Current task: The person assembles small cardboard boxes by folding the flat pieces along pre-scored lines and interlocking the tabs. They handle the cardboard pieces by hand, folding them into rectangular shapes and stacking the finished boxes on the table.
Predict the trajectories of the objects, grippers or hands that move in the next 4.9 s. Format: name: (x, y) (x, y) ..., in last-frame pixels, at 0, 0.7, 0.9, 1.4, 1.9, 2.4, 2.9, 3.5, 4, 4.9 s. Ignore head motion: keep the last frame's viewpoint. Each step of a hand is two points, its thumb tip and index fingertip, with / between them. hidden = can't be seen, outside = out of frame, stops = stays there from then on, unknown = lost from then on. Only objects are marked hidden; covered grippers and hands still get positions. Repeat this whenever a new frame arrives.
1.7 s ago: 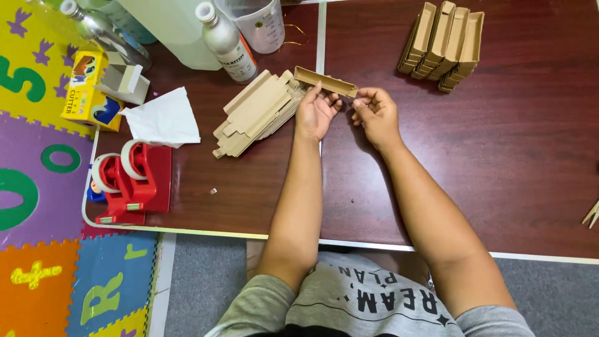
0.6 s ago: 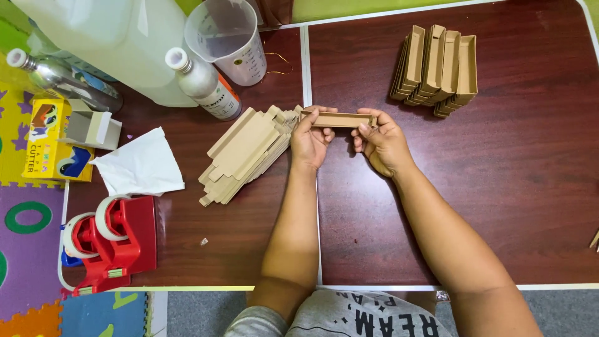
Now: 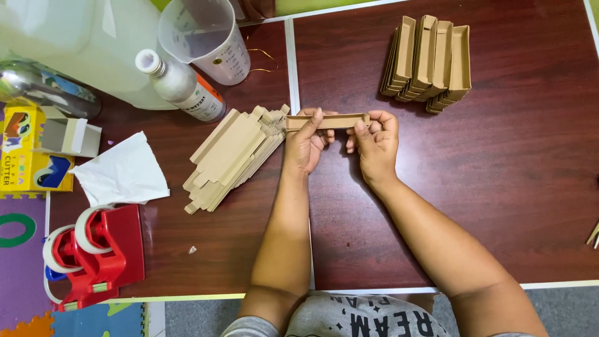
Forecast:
narrow brown cardboard box: (328, 122) (329, 121) (327, 121) (324, 124) (322, 125) (321, 127) (313, 122) (325, 128) (320, 124) (315, 122)
left hand: (321, 112)/(322, 114) (325, 115)/(322, 114) (324, 114)/(321, 114) (332, 118)/(329, 118) (339, 120)/(336, 118) (346, 124)/(345, 120) (333, 116)/(332, 115) (353, 129)/(349, 111) (343, 125)/(342, 115) (330, 114)/(337, 114)
right hand: (361, 122)/(370, 113) (371, 120)/(375, 111) (365, 125)/(370, 114) (363, 123)/(366, 113) (364, 121)/(364, 115) (355, 129)/(361, 123) (347, 134)/(352, 117) (368, 118)/(363, 109) (362, 122)/(367, 111) (355, 123)/(358, 122)

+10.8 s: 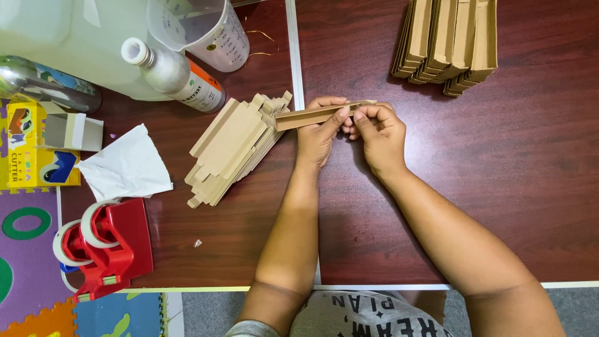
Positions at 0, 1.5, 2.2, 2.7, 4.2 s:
left hand: (347, 108)/(343, 99) (340, 108)/(336, 105) (346, 109)/(344, 106) (340, 118)/(347, 108) (344, 105)/(341, 106)

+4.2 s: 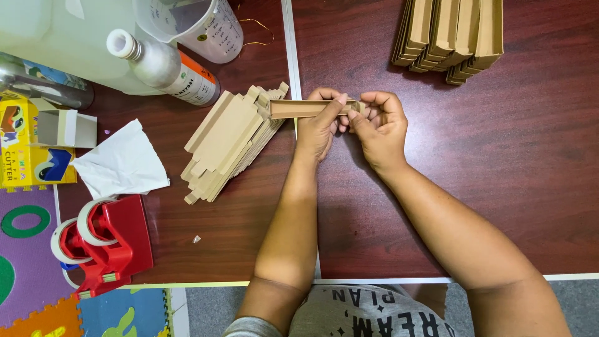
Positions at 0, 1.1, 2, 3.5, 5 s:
narrow brown cardboard box: (311, 109) (320, 117) (303, 100) (314, 81) (325, 93)
left hand: (343, 96)/(340, 98) (359, 110)/(354, 106) (332, 87)/(337, 91) (315, 84)/(336, 93) (316, 97)/(309, 76)
right hand: (349, 112)/(362, 97) (355, 109)/(358, 103) (344, 119)/(348, 93) (333, 122)/(340, 119) (324, 138)/(338, 136)

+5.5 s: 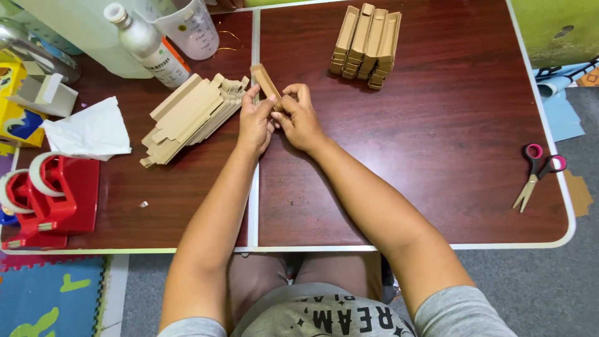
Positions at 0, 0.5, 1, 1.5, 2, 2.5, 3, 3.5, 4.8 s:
narrow brown cardboard box: (267, 87) (258, 86) (255, 81) (249, 102) (255, 102) (263, 97) (263, 97) (263, 99) (256, 94)
left hand: (273, 96)/(259, 87) (252, 86)/(252, 78) (254, 87)/(258, 80) (211, 85)/(234, 68) (225, 82)/(237, 74) (227, 83)/(237, 74) (227, 83)/(237, 73) (227, 82)/(240, 75) (255, 88)/(250, 85)
right hand: (274, 112)/(279, 111) (270, 118)/(273, 115) (269, 114)/(274, 108) (272, 127)/(278, 128) (274, 126)/(281, 129) (275, 112)/(282, 105) (272, 112)/(288, 113) (268, 114)/(291, 118) (286, 98)/(294, 88)

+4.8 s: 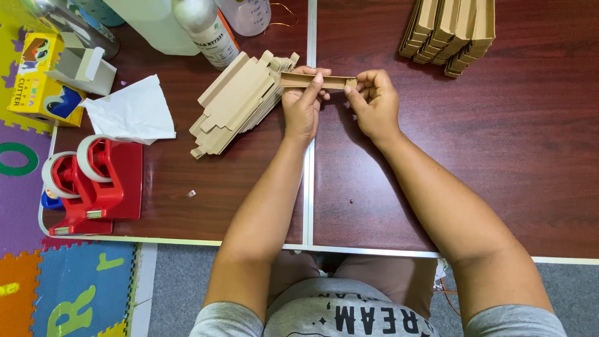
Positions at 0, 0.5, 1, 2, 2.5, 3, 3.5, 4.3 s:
narrow brown cardboard box: (317, 82) (338, 103) (341, 101) (329, 94) (328, 95) (322, 92) stops
left hand: (320, 76)/(313, 72) (355, 98)/(354, 97) (351, 100)/(354, 95) (331, 91)/(328, 85) (333, 92)/(329, 86) (325, 89)/(320, 82) stops
right hand: (349, 87)/(360, 77) (352, 86)/(357, 88) (364, 83)/(363, 88) (362, 75)/(367, 76) (360, 80)/(362, 79) (357, 76)/(354, 77) (356, 79)/(360, 73) (355, 80)/(360, 81)

